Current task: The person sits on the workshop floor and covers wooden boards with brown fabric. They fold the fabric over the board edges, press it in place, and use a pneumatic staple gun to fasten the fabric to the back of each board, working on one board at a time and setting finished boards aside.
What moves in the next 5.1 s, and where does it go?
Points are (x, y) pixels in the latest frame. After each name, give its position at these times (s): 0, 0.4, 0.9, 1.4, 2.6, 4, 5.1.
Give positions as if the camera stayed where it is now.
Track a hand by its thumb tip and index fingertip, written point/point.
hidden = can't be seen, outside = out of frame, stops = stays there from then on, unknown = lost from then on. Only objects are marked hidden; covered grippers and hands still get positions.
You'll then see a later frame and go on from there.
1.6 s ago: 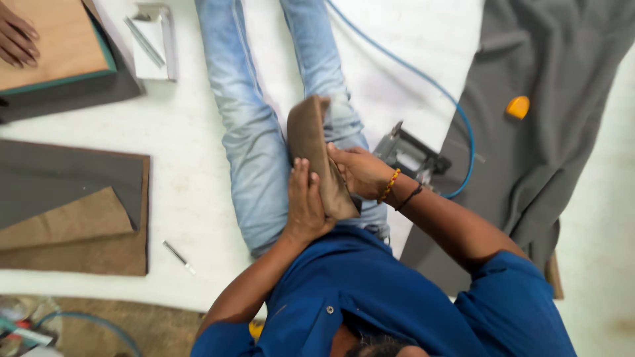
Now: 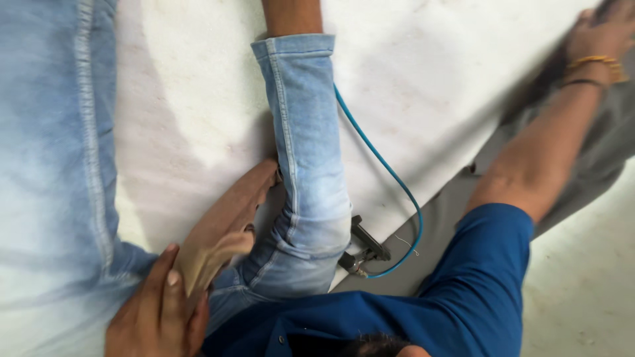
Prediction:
brown fabric-covered board: (220, 236) (206, 285) (192, 265) (188, 249) (182, 257) (177, 264) (175, 243)
gold-handled scissors: hidden (507, 92) (497, 89) (382, 217) (216, 318) outside outside
left hand: (205, 290)/(174, 266) (193, 318)/(156, 287) (160, 290)/(152, 283) (160, 289)/(143, 286) (131, 292)/(121, 288) (119, 283)/(120, 263) (105, 249)/(94, 235)
right hand: (590, 8)/outside (444, 110)/(473, 95) (458, 98)/(482, 96) (385, 235)/(366, 231) (235, 321)/(239, 316) outside outside

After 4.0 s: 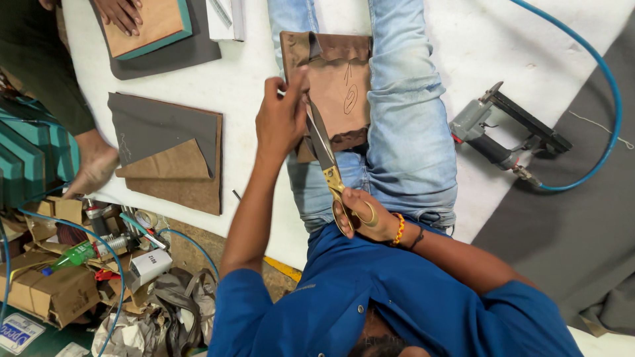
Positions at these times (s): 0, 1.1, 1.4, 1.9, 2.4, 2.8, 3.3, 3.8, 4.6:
brown fabric-covered board: (330, 93) (329, 93) (331, 91) (329, 92) (341, 105) (367, 79) (367, 88) (352, 89) (336, 105)
gold-handled scissors: (331, 174) (304, 167) (310, 166) (341, 172) (490, 22) (473, 23) (465, 35) stops
left hand: (297, 103)/(298, 82) (291, 88)/(286, 75) (296, 86)/(289, 76) (297, 83)/(291, 73) (345, 181)/(317, 119) (374, 136)/(337, 96) (391, 145)/(352, 110) (369, 137)/(331, 109) (346, 168)/(314, 118)
right hand: (346, 190)/(342, 214) (311, 179)/(303, 202) (320, 176)/(310, 201) (354, 186)/(347, 204) (458, 52)/(477, 68) (467, 60)/(478, 57) (397, 151)/(402, 168) (381, 140)/(391, 145) (346, 152)/(349, 156)

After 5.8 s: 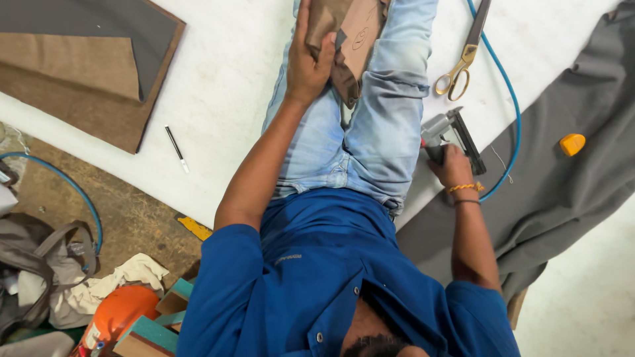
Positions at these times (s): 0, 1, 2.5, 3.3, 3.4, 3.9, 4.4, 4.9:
brown fabric-covered board: (347, 35) (345, 27) (382, 48) (373, 47) (374, 47) (353, 19) (347, 29) (347, 45)
pneumatic staple gun with blue hose: (449, 139) (366, 91) (449, 153) (449, 153) (449, 153) (449, 153) (449, 153) (444, 152)
left hand: (334, 34)/outside (334, 54)/(291, 11) (353, 101)/(350, 55) (351, 32)/(358, 5) (356, 39)/(359, 5) (347, 69)/(352, 23) (340, 99)/(323, 34) (339, 76)/(339, 39)
right hand: (430, 160)/(445, 146) (362, 126)/(357, 113) (413, 47)/(390, 47) (404, 48)/(381, 45) (401, 47)/(379, 47) (356, 37)/(348, 42) (338, 42)/(339, 52) (418, 172)/(437, 157)

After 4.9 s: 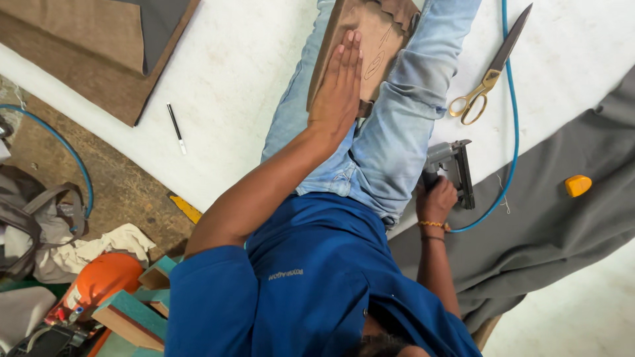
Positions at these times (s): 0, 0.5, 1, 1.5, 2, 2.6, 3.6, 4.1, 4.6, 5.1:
brown fabric-covered board: (365, 52) (365, 42) (359, 37) (364, 34) (368, 31) (369, 37) (374, 26) (390, 38) (404, 36) (394, 53)
pneumatic staple gun with blue hose: (446, 171) (462, 79) (398, 52) (387, 78) (381, 94) (367, 111) (485, 158) (439, 177) stops
left hand: (352, 83)/(357, 44) (356, 84)/(357, 49) (366, 92)/(376, 52) (374, 82)/(382, 49) (358, 66)/(371, 38) (373, 77)/(378, 42) (388, 113)/(397, 93) (389, 91)/(371, 52) (332, 90)/(298, 31) unknown
right hand: (417, 186)/(438, 175) (457, 118)/(469, 95) (408, 85)/(417, 75) (399, 111)/(407, 98) (394, 125)/(405, 112) (385, 139)/(391, 125) (464, 178)/(494, 161) (446, 140)/(451, 134) outside (420, 8)/(413, 3)

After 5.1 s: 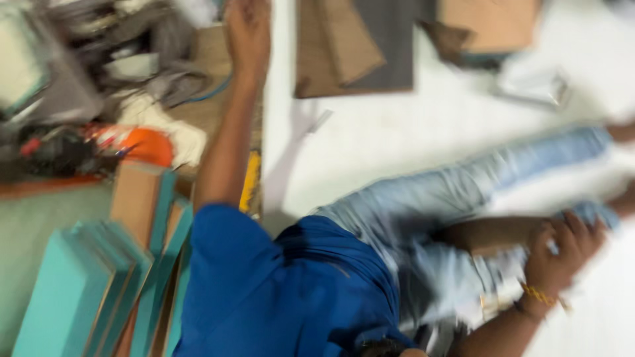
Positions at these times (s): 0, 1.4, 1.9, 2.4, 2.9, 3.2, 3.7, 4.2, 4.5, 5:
brown fabric-covered board: (501, 236) (506, 271) (513, 268) (543, 260) (493, 243) (493, 237) (491, 236) (487, 237) (490, 239) (488, 221)
right hand: (549, 232)/(547, 225) (538, 306)/(555, 303) (549, 304)/(548, 297) (565, 285)/(617, 274) (490, 248)/(506, 238) (481, 239)/(501, 232) (515, 226)/(539, 217) (517, 212)/(527, 227) (535, 210)/(534, 224) (466, 232)/(536, 236)

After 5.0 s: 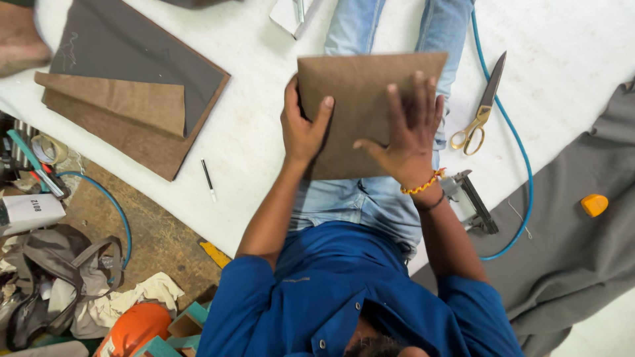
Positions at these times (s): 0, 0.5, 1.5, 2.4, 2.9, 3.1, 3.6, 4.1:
brown fabric-covered board: (363, 114) (347, 108) (345, 118) (344, 103) hidden hidden hidden outside
brown fabric piece with grey backing: (131, 69) (131, 69) (131, 69) (131, 69) (131, 69) (131, 69) (140, 105) (142, 90)
left hand: (327, 100)/(302, 76) (361, 111)/(357, 75) (322, 133)/(289, 110) (299, 120)/(285, 101) (304, 122)/(299, 106) (297, 128)/(293, 116) (213, 130)/(197, 122) (149, 122)/(148, 125)
right hand: (359, 140)/(395, 89) (361, 141)/(373, 113) (392, 135)/(398, 115) (398, 135)/(393, 123) unknown

